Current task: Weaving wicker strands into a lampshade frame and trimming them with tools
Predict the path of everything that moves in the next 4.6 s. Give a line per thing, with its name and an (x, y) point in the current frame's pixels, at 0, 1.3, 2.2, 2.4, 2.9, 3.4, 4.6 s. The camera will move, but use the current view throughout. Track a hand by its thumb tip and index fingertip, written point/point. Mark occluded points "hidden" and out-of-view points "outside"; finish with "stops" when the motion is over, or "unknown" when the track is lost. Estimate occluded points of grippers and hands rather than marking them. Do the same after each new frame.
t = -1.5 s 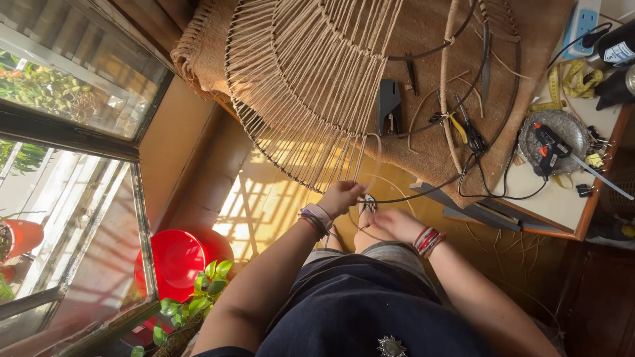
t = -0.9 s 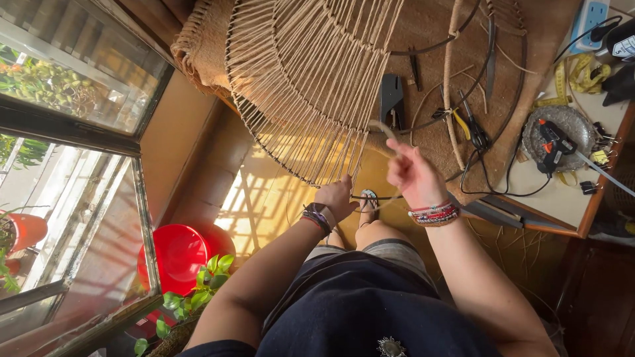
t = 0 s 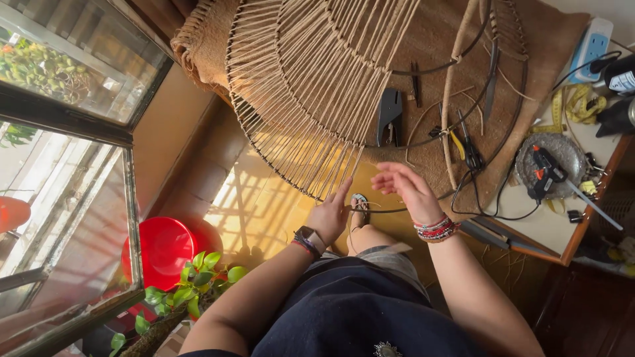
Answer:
long tan wicker strand: (354, 177) (411, 66) (357, 158) (408, 113) (394, 139) (357, 162) (383, 146)
left hand: (349, 209)/(349, 175) (395, 64)/(389, 69) (360, 162)/(366, 171) (358, 185)/(348, 161) (356, 182)/(355, 164) (359, 169)/(358, 175) (366, 153)/(373, 120)
right hand: (398, 175)/(381, 164) (397, 83)/(392, 88) (372, 214)/(378, 217) (411, 142)/(390, 141) (407, 164)/(384, 169) (376, 204)/(372, 208) (399, 129)/(395, 121)

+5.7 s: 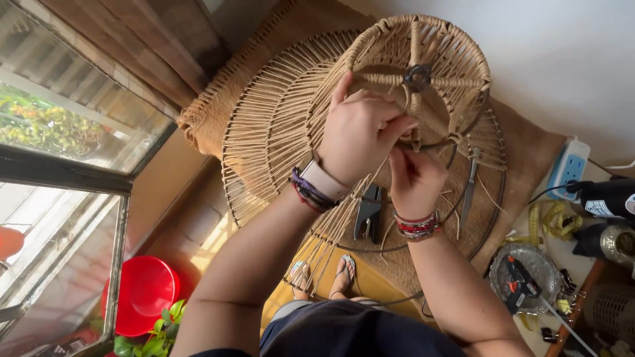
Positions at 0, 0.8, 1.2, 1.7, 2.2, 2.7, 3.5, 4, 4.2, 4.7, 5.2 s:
long tan wicker strand: (407, 124) (378, 246) (385, 230) (368, 222) (377, 259) (402, 244) (356, 228) (414, 145) (417, 133) (458, 176) (408, 238)
left hand: (414, 118)/(403, 120) (359, 251)/(355, 253) (363, 241)/(366, 247) (358, 241)/(359, 258) (358, 246)/(348, 247) (352, 260)/(342, 231) (350, 267)/(355, 247) (401, 144)/(410, 138) (407, 129)/(407, 128) (409, 135)/(399, 133) (364, 253)/(361, 238)
right hand: (399, 143)/(397, 163) (443, 162)/(399, 173) (366, 272)/(370, 271) (359, 280)/(362, 282) (366, 270)/(358, 271) (375, 276)/(363, 260) (380, 210)/(370, 198) (425, 144)/(418, 157) (436, 138)/(414, 148) (416, 203)/(393, 206) (405, 191)/(394, 188)

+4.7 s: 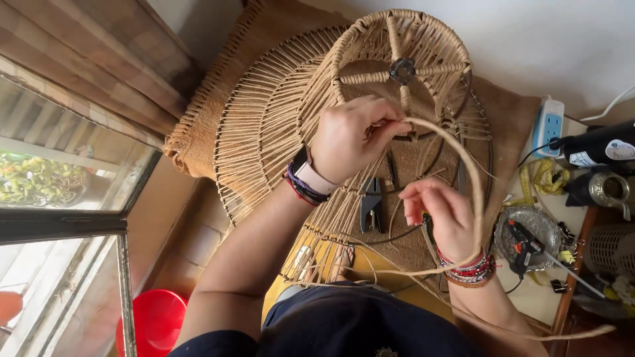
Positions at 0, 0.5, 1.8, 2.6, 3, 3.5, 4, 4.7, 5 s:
long tan wicker strand: (464, 157) (424, 224) (436, 190) (397, 197) (391, 202) (374, 208) (401, 234) (377, 217) (425, 180)
left hand: (410, 126)/(399, 125) (386, 247)/(379, 233) (417, 217)/(412, 224) (361, 227)/(370, 225) (384, 239)/(366, 218) (369, 225)/(386, 239) (384, 251)/(365, 219) (372, 228)/(382, 234) (368, 229)/(364, 209)
right hand: (426, 189)/(403, 196) (410, 179)/(400, 178) (394, 156)/(381, 155) (445, 225)/(423, 238) (410, 229)/(395, 223) (385, 258)/(385, 235) (414, 253)/(397, 233) (382, 271)/(383, 280) (446, 214)/(417, 227)

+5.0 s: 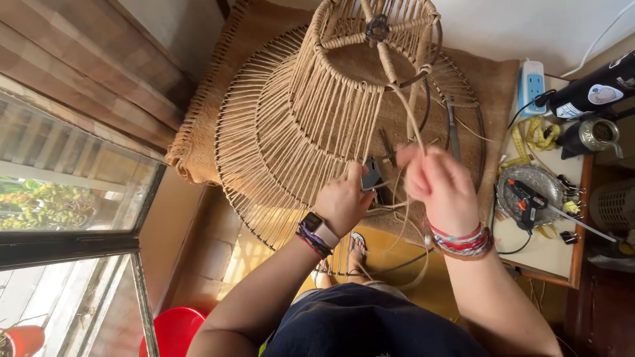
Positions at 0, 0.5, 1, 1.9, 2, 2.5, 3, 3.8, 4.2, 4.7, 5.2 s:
long tan wicker strand: (415, 134) (385, 172) (375, 214) (384, 178) (377, 182) (391, 219) (397, 170) (388, 218) (384, 222) (384, 228) (366, 230)
left hand: (371, 197)/(364, 177) (376, 179)/(387, 194) (367, 182)/(379, 198) (397, 179)/(397, 180) (392, 196)/(390, 188) (366, 206)/(380, 218) (377, 228)/(361, 238) (372, 235)/(358, 239) (369, 227)/(376, 241) (370, 233)/(362, 242) (375, 239)/(376, 248)
right hand: (436, 153)/(411, 172) (418, 182)/(401, 146) (384, 226)/(388, 232) (386, 143)/(383, 143) (397, 152)/(388, 154) (451, 223)/(435, 219) (399, 188)/(398, 173) (404, 192)/(382, 180) (396, 268)/(388, 270) (413, 248)/(398, 258) (419, 230)/(409, 248)

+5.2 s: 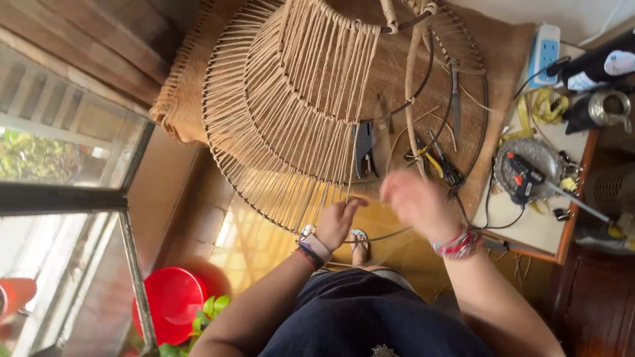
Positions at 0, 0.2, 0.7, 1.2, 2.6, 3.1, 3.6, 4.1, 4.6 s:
long tan wicker strand: (351, 188) (359, 204) (353, 192) (356, 199) (364, 236) (373, 235) (409, 280) (370, 248) (370, 269)
left hand: (360, 200)/(361, 209) (359, 201)/(358, 224) (347, 194)/(350, 187) (351, 190)/(352, 186) (358, 224)/(371, 238) (367, 234)/(371, 242) (367, 240)/(371, 245) (363, 236)/(373, 240) (350, 245)/(347, 247)
right hand: (405, 188)/(393, 206) (378, 235)/(385, 240) (386, 220)/(380, 204) (380, 199)/(375, 188) (386, 261)/(398, 272) (400, 260)/(395, 255) (399, 238)/(398, 246) (380, 229)/(381, 243) (384, 215)/(372, 211)

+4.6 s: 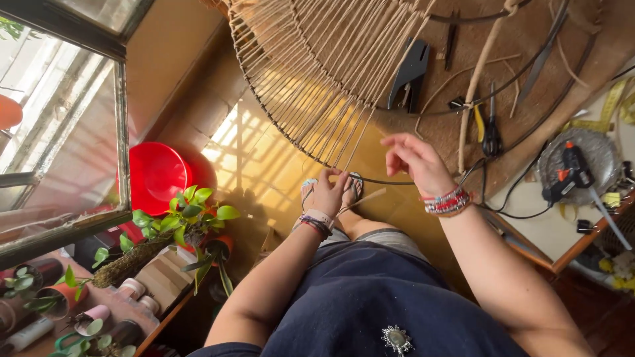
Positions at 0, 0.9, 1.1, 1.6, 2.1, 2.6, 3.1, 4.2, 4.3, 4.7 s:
long tan wicker strand: (357, 201) (355, 164) (349, 164) (350, 187) (333, 195) (332, 216) (331, 213) (373, 114) (386, 91) (381, 107)
left hand: (347, 171)/(343, 172) (355, 164)/(356, 155) (347, 150)/(345, 142) (334, 191)/(341, 204) (344, 198)/(329, 213) (339, 199)/(328, 215) (338, 198)/(330, 212) (375, 136)/(377, 129) (384, 114)/(383, 100) (374, 113)/(372, 113)
right hand: (398, 145)/(386, 137) (347, 168)/(347, 170) (361, 158)/(357, 159) (347, 239)/(341, 234) (342, 225)/(342, 231) (339, 231)/(343, 229) (341, 227)/(347, 214) (396, 78)/(388, 91) (414, 69)/(401, 85) (407, 100)/(394, 102)

